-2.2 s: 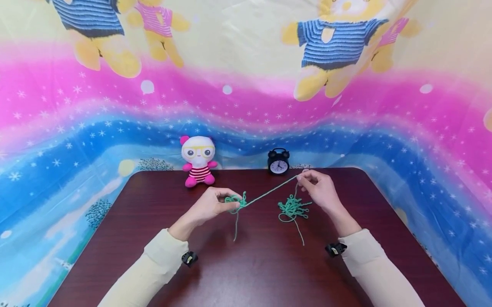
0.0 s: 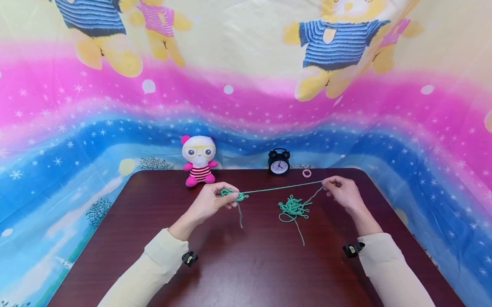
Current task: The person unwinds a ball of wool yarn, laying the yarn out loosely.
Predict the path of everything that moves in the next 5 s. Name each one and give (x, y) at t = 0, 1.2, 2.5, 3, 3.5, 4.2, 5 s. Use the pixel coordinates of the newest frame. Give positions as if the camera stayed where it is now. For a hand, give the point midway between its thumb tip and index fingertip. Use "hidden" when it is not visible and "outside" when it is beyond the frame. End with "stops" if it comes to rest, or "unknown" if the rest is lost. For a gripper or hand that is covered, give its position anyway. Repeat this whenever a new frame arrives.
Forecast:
right hand: (326, 183) (276, 204) (259, 213) (264, 207) (268, 204) (271, 202) (284, 192)

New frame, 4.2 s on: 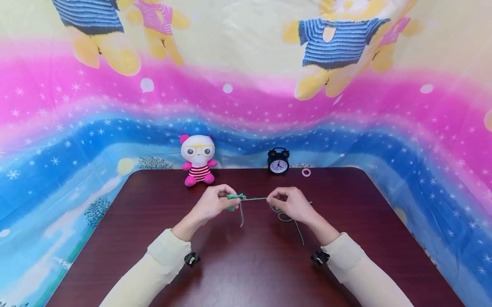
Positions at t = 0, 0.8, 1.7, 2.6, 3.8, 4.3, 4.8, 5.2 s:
right hand: (271, 202) (283, 192) (301, 182) (321, 177) (279, 201) (264, 206) (259, 211) (261, 208)

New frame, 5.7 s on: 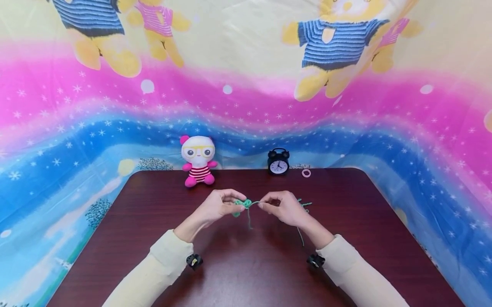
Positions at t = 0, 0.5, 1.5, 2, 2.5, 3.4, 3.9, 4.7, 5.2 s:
green wool yarn: (246, 204) (244, 206) (243, 206) (240, 198) (232, 189) (227, 186) (230, 189) (239, 193) (241, 200)
left hand: (247, 204) (246, 208) (249, 206) (245, 202) (240, 193) (234, 187) (235, 187) (243, 194) (245, 195)
right hand: (262, 206) (267, 199) (280, 185) (291, 180) (300, 176) (318, 184) (319, 194) (295, 199) (277, 206)

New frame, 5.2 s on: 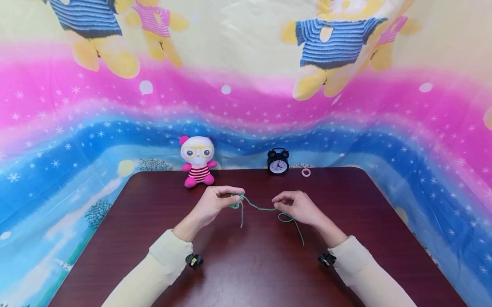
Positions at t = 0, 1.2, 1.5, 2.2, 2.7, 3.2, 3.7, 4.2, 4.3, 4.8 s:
green wool yarn: (240, 200) (240, 202) (240, 203) (238, 201) (236, 198) (235, 197) (231, 194) (232, 193) (232, 193) (237, 193)
right hand: (276, 205) (266, 205) (275, 192) (288, 178) (299, 172) (310, 168) (319, 167) (326, 172) (326, 176) (315, 197)

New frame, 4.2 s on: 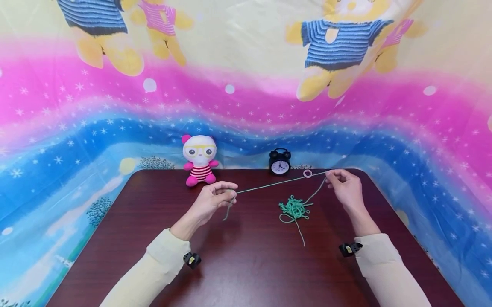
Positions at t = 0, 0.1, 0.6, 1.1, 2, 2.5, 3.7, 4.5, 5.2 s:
left hand: (237, 192) (237, 191) (243, 194) (245, 195) (247, 197) (243, 195) (243, 200) (240, 198) (237, 189)
right hand: (329, 174) (329, 177) (317, 198) (290, 200) (262, 211) (275, 198) (302, 174) (309, 172) (317, 173)

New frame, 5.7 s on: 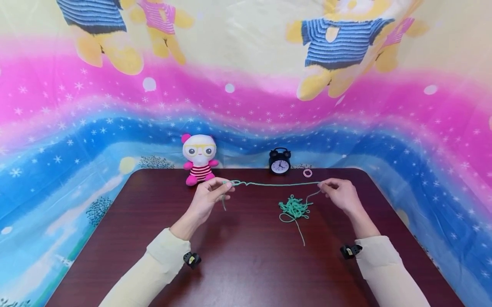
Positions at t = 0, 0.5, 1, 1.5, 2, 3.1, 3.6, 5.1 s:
green wool yarn: (238, 182) (240, 189) (243, 190) (245, 191) (246, 192) (242, 184) (248, 195) (255, 213)
left hand: (233, 185) (237, 187) (240, 189) (242, 190) (243, 191) (234, 184) (237, 188) (244, 193)
right hand: (323, 186) (311, 197) (283, 200) (265, 204) (258, 207) (293, 187) (300, 180) (286, 202)

